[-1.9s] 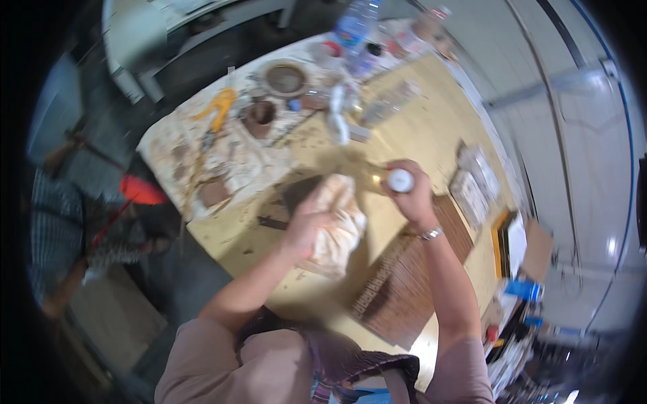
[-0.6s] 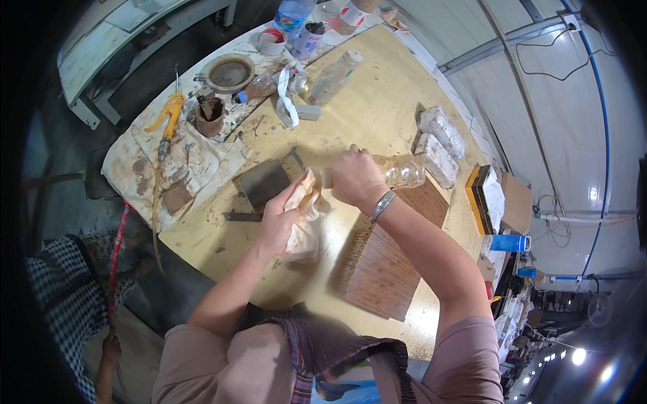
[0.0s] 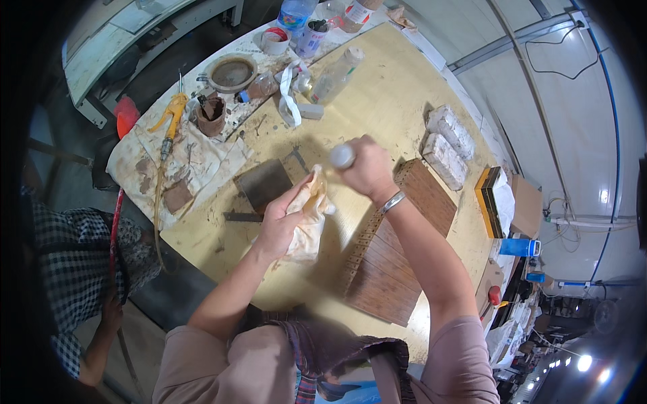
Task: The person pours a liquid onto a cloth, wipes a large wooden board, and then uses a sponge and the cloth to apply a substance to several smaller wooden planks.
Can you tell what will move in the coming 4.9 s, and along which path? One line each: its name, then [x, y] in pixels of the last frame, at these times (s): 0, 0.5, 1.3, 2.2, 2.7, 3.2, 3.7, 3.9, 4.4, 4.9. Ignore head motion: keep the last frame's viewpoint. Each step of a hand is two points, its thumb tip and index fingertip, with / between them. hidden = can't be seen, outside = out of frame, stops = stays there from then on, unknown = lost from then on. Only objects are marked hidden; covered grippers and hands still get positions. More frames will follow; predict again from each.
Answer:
white-capped bottle of yellow liquid: [344, 167] [377, 165] stops
stained white cloth: [307, 217] [316, 225] [339, 218] [365, 199] stops
left hand: [304, 212]/[311, 176] [319, 223]/[336, 195] [385, 219]/[398, 204] [408, 218]/[417, 206] [406, 229]/[419, 212] stops
right hand: [340, 161]/[345, 157] [401, 174]/[415, 155] [411, 241]/[430, 227] [423, 241]/[442, 228] [441, 226]/[443, 221] [431, 191]/[444, 181] [429, 183]/[439, 177] stops

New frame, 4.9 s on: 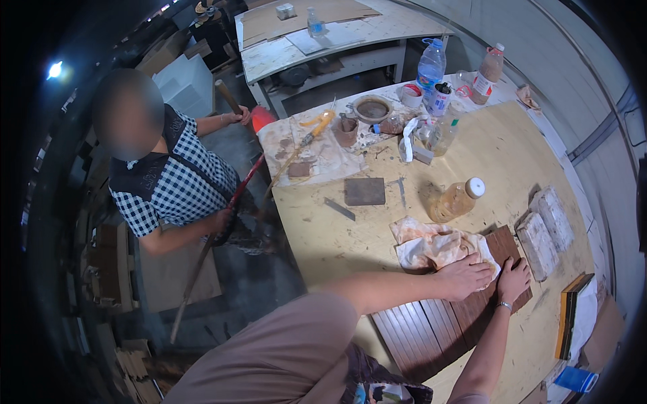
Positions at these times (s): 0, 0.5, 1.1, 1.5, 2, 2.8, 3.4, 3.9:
stained white cloth: [441, 249] [438, 245] [442, 242] [444, 237] [493, 241] [482, 248] [471, 232] [468, 254]
left hand: [470, 289]/[489, 276] [471, 285]/[490, 272] [479, 274]/[498, 261] [486, 260]/[499, 253] [487, 250]/[502, 242] [497, 284]/[507, 278] [489, 225]/[488, 233] [463, 296]/[480, 287]
right hand: [512, 259]/[523, 260] [510, 260]/[522, 260] [509, 261]/[521, 260] [505, 266]/[516, 268] [503, 267]/[515, 269] [518, 301]/[522, 292] [518, 310]/[522, 301] [520, 310]/[528, 304]

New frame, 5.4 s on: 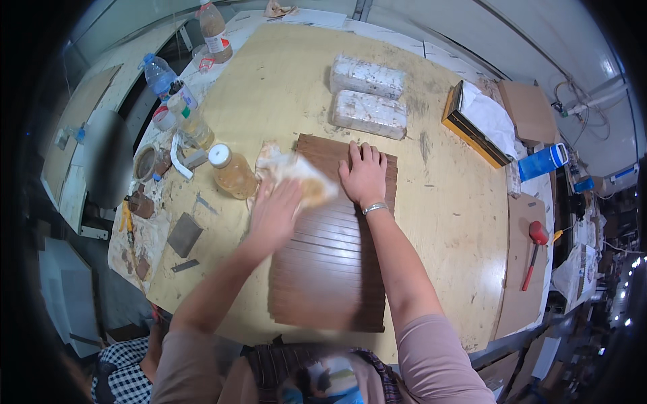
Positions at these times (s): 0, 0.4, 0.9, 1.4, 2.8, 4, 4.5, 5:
stained white cloth: [293, 179] [294, 173] [274, 174] [274, 169] [270, 172] [310, 214] [329, 246] [289, 219]
left hand: [296, 208]/[302, 186] [295, 199]/[300, 175] [269, 155]/[277, 155] [305, 183]/[304, 159] [285, 150]/[292, 153] [356, 258]/[369, 241] [359, 317]/[381, 308] [311, 296]/[326, 277]
right hand: [344, 162]/[356, 142] [345, 161]/[357, 141] [363, 169]/[378, 146] [366, 173]/[382, 149] [365, 172]/[382, 150] [376, 171]/[395, 150] [353, 336]/[385, 297] [360, 322]/[390, 301]

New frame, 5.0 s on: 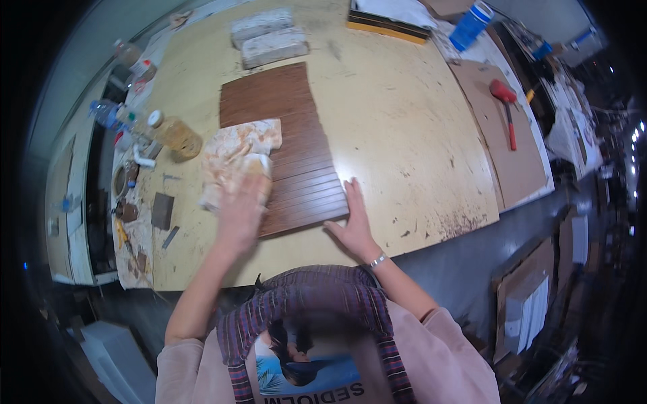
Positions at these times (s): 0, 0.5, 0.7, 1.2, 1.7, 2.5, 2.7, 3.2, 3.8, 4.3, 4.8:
stained white cloth: [240, 162] [224, 200] [225, 198] [250, 200] [224, 230] [221, 175] [197, 205] stops
small brown wooden plank: [303, 226] [292, 227] [292, 231] [277, 219] [285, 181] [290, 177] [290, 165] [267, 188] [294, 173] [261, 171] [290, 172]
yellow and brown sponge: [142, 262] [142, 262] [142, 262] [142, 262] [142, 262] [142, 262] [142, 262] [142, 262] [140, 246] [190, 225] [224, 226]
left hand: [263, 202]/[269, 179] [198, 222]/[191, 205] [203, 229]/[195, 209] [314, 251]/[309, 234] [311, 255]/[307, 247] [220, 198]/[199, 172] [285, 230]/[285, 227] [188, 220]/[190, 216] [153, 245]/[141, 246] [186, 224]/[189, 210] [227, 239]/[221, 223]
right hand: [331, 220]/[347, 184] [322, 232]/[319, 221] [323, 231]/[319, 221] [326, 229]/[324, 221] [317, 216]/[321, 221] [300, 197]/[293, 195] [300, 189]/[296, 176] [269, 217]/[274, 205] [298, 191]/[299, 178] [253, 175]/[250, 170] [280, 173]/[277, 166]

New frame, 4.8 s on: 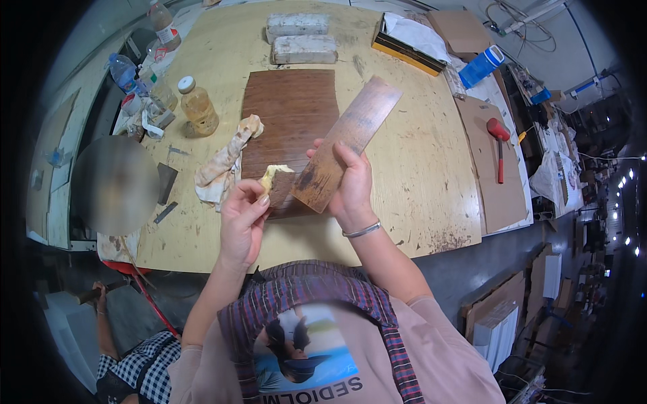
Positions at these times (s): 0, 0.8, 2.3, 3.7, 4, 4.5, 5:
small brown wooden plank: [346, 144] [346, 140] [288, 192] [304, 189] [313, 174] [326, 163] [312, 183]
yellow and brown sponge: [277, 185] [316, 227] [204, 121] [207, 162] [308, 220] [329, 222] [314, 165]
left hand: [269, 206]/[262, 187] [304, 237]/[314, 211] [218, 145]/[211, 118] [216, 176]/[203, 152] [292, 239]/[300, 213] [319, 234]/[328, 208] [311, 176]/[317, 154]
right hand: [339, 142]/[333, 137] [348, 133]/[334, 130] [298, 208]/[291, 203] [309, 196]/[301, 184] [318, 174]/[308, 165] [318, 165]/[307, 172] [309, 181]/[295, 195]

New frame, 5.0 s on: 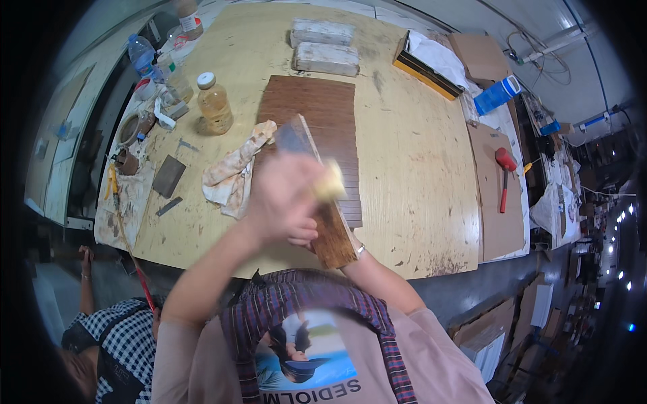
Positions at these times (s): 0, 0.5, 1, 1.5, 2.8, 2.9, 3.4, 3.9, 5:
stained white cloth: [235, 170] [235, 170] [235, 170] [235, 170] [235, 170] [235, 170] [235, 170] [235, 170] [308, 197]
small brown wooden plank: [319, 197] [313, 202] [326, 188] [360, 148] [304, 201] [302, 202] [334, 191] [340, 188] [296, 213]
yellow and brown sponge: [328, 183] [258, 102] [242, 126] [326, 234] [241, 128] [232, 131] [138, 185] [134, 202] [134, 202]
left hand: [321, 192]/[331, 171] [262, 116]/[254, 93] [241, 142]/[235, 117] [318, 246]/[334, 227] [219, 128]/[238, 118] [214, 135]/[236, 124] [138, 190]/[142, 190] [194, 177]/[194, 173] [298, 181]/[300, 173]
right hand: [317, 194]/[301, 207] [321, 211]/[301, 231] [340, 187]/[313, 212] [360, 136]/[343, 145] [302, 205]/[297, 230] [300, 207]/[295, 233] [344, 190]/[321, 207] [338, 183]/[325, 194] [297, 182]/[256, 200]

